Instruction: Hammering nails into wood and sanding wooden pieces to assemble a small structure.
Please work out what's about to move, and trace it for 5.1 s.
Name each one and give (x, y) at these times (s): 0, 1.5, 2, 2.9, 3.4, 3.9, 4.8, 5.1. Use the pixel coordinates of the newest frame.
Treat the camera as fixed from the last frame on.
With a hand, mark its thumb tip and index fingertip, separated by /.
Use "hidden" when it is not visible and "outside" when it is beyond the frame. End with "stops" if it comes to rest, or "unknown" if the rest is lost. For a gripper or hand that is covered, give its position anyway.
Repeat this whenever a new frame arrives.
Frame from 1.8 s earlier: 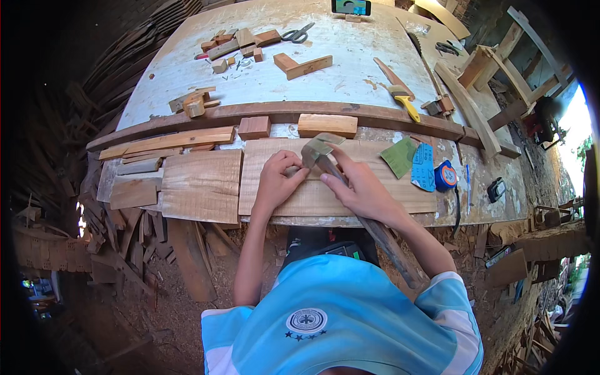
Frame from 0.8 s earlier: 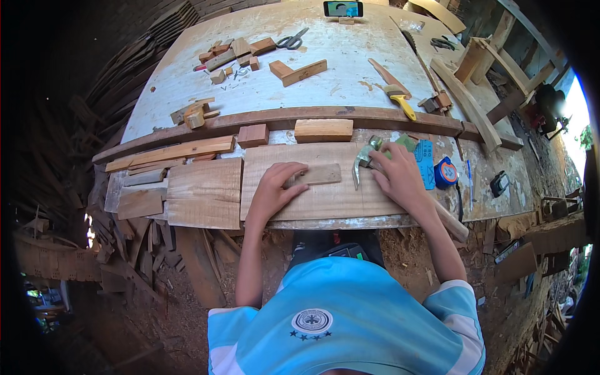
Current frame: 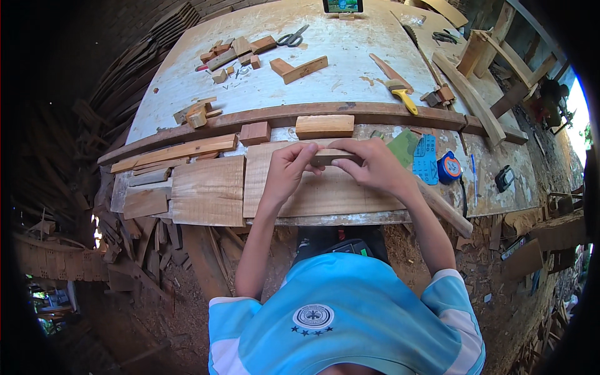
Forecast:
claw hammer with wooden handle: (422, 189) (422, 189) (422, 189) (415, 181) (413, 179) (395, 192) (403, 187) (423, 170)
small thin wooden slat: (330, 158) (335, 165) (336, 167) (320, 156) (312, 171) (338, 166) (341, 167) (319, 156)
left hand: (313, 144)/(323, 150) (320, 146)/(325, 167) (322, 146)/(328, 169) (308, 143)/(317, 134) (319, 160)/(319, 156) (352, 171)/(340, 159) (349, 175)/(336, 151) (328, 154)/(321, 144)
right hand: (338, 164)/(331, 147) (340, 171)/(339, 153) (343, 171)/(341, 156) (373, 169)/(379, 146) (377, 166)/(384, 151) (383, 176)/(382, 178) (397, 168)/(392, 172) (412, 160)/(410, 152)

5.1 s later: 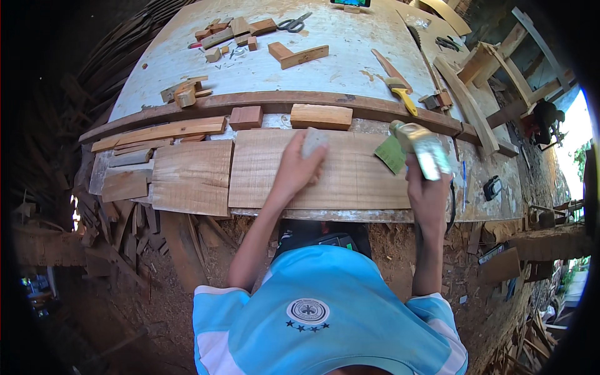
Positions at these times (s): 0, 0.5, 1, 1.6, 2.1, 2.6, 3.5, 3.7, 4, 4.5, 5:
claw hammer with wooden handle: (422, 173) (419, 188) (418, 190) (418, 190) (418, 190) (414, 195) (379, 207) (376, 208) (389, 206) (418, 196) (388, 201)
small thin wooden slat: (313, 146) (289, 157) (298, 169) (313, 175) (318, 177) (322, 168) (321, 169) (320, 169) (321, 169) (317, 172) (313, 170)
small metal nail: hidden (309, 177) (325, 162) (322, 165) (323, 173) (331, 165) (328, 164) (328, 165) (328, 165) (332, 167) (327, 165)
left hand: (323, 146)/(316, 134) (300, 158)/(291, 142) (303, 178)/(300, 152) (318, 171)/(320, 157) (321, 179)/(324, 167) (325, 168)/(328, 162) (323, 167)/(328, 147) (323, 168)/(329, 148) (324, 167)/(327, 157) (324, 176)/(326, 164) (319, 182)/(313, 147)
right hand: (412, 162)/(410, 154) (372, 171)/(379, 156) (324, 164)/(325, 161) (326, 170)/(328, 167) (349, 174)/(349, 162) (386, 173)/(391, 150) (351, 157)/(353, 171) (349, 163)/(350, 153) (358, 158)/(357, 143) (386, 171)/(385, 147) (358, 160)/(351, 146)

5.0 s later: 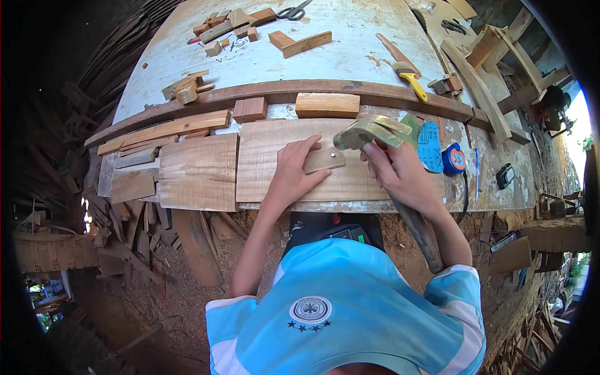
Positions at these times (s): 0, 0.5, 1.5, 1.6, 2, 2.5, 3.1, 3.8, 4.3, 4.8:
claw hammer with wooden handle: (398, 192) (404, 197) (420, 189) stops
small thin wooden slat: (321, 160) (324, 160) (337, 165) (336, 166) (328, 177) (268, 170) (237, 162) (279, 119) (268, 128) (283, 135)
thick light wooden block: (327, 105) (327, 105) (327, 105) (327, 105) (327, 105) (323, 104) (329, 103) (322, 105) (318, 138) (323, 138)
small metal nail: (333, 156) (333, 156) (347, 162) (346, 163) hidden hidden hidden hidden hidden hidden
left hand: (327, 172)/(319, 136) (328, 171)/(327, 147) (343, 174)/(342, 149) (343, 174)/(341, 148) (332, 187)/(331, 159) (262, 159)/(270, 148) (236, 147)/(242, 133) (272, 104)/(286, 102) (283, 125)/(282, 113) (296, 143)/(294, 127)
right hand: (366, 149)/(358, 135) (371, 155)/(365, 128) (345, 172)/(346, 151) (345, 174)/(345, 152) (340, 180)/(341, 162) (331, 121)/(328, 94) (337, 117)/(343, 93) (343, 118)/(354, 98) (351, 140)/(352, 116) (348, 141)/(349, 115)

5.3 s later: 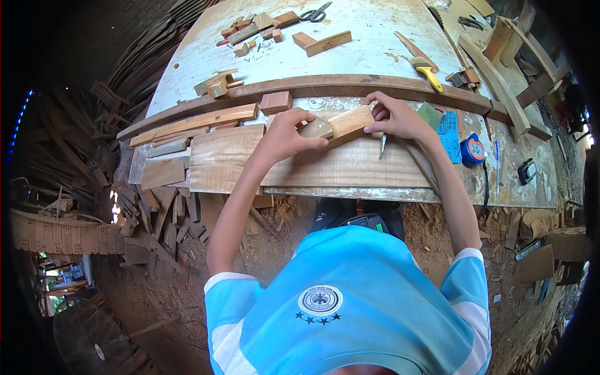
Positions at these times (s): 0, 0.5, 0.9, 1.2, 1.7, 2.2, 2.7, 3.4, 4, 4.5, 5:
claw hammer with wooden handle: (423, 169) (424, 171) (322, 121) (327, 133) (284, 112) (217, 99) (215, 111) (241, 117) (269, 96) (356, 147) (311, 117)
left hand: (325, 145)/(315, 123) (325, 146)/(313, 124) (327, 145)/(317, 126) (328, 148)/(317, 127) (329, 149)/(319, 132) (329, 150)/(319, 128) (330, 148)/(320, 127) (329, 149)/(319, 128) (328, 148)/(321, 128) (315, 161)/(303, 115) (318, 153)/(309, 129)
right hand: (368, 130)/(367, 101) (408, 154)/(414, 138) (355, 124)/(353, 116) (343, 127)/(342, 118) (338, 130)/(339, 114) (333, 116)/(333, 99) (330, 119)/(335, 103) (346, 108)/(350, 100) (364, 97)/(364, 96) (374, 135)/(376, 132) (367, 130)/(369, 102)

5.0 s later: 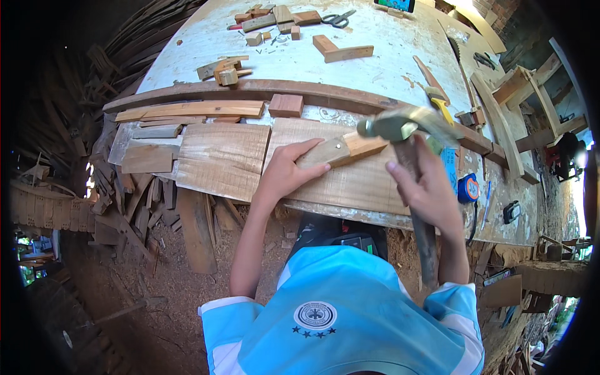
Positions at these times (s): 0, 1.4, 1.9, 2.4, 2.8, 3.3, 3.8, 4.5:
claw hammer with wooden handle: (417, 187) (408, 185) (415, 180) (406, 173) (394, 172) (401, 166) (414, 198) (443, 216)
small thin wooden slat: (323, 154) (323, 152) (325, 151) (326, 153) (325, 152) (324, 153) (331, 149) (348, 169)
left hand: (328, 169)/(320, 141) (324, 170)/(317, 141) (325, 168)/(317, 138) (325, 171)/(318, 139) (325, 171)/(318, 140) (324, 170)/(315, 138) (334, 165)/(326, 127) (406, 183)/(401, 167)
right hand: (392, 162)/(398, 133) (370, 145)/(375, 124) (372, 139)/(376, 116) (372, 142)/(376, 117) (365, 150)/(372, 125) (371, 149)/(379, 126) (391, 166)/(397, 160) (421, 147)/(422, 137)

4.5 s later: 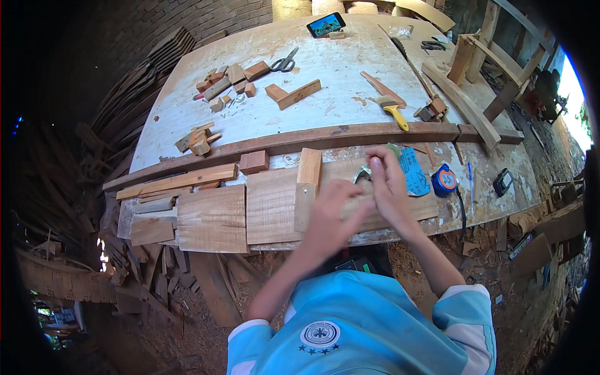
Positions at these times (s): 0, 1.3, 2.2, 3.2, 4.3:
claw hammer with wooden handle: (386, 192) (386, 192) (386, 192) (405, 214) (392, 209)
small thin wooden slat: (305, 206) (305, 206) (305, 206) (307, 209) (334, 179)
thick light wooden block: (309, 172) (309, 172) (309, 172) (305, 172) (326, 192)
left hand: (362, 202)/(353, 190) (383, 218)/(374, 206) (388, 219)/(376, 215) (283, 189)/(315, 177) (339, 199)/(325, 179)
right hand: (369, 164)/(368, 154) (377, 179)/(365, 175) (388, 180)/(367, 179) (378, 201)/(393, 184) (356, 187)/(360, 164)

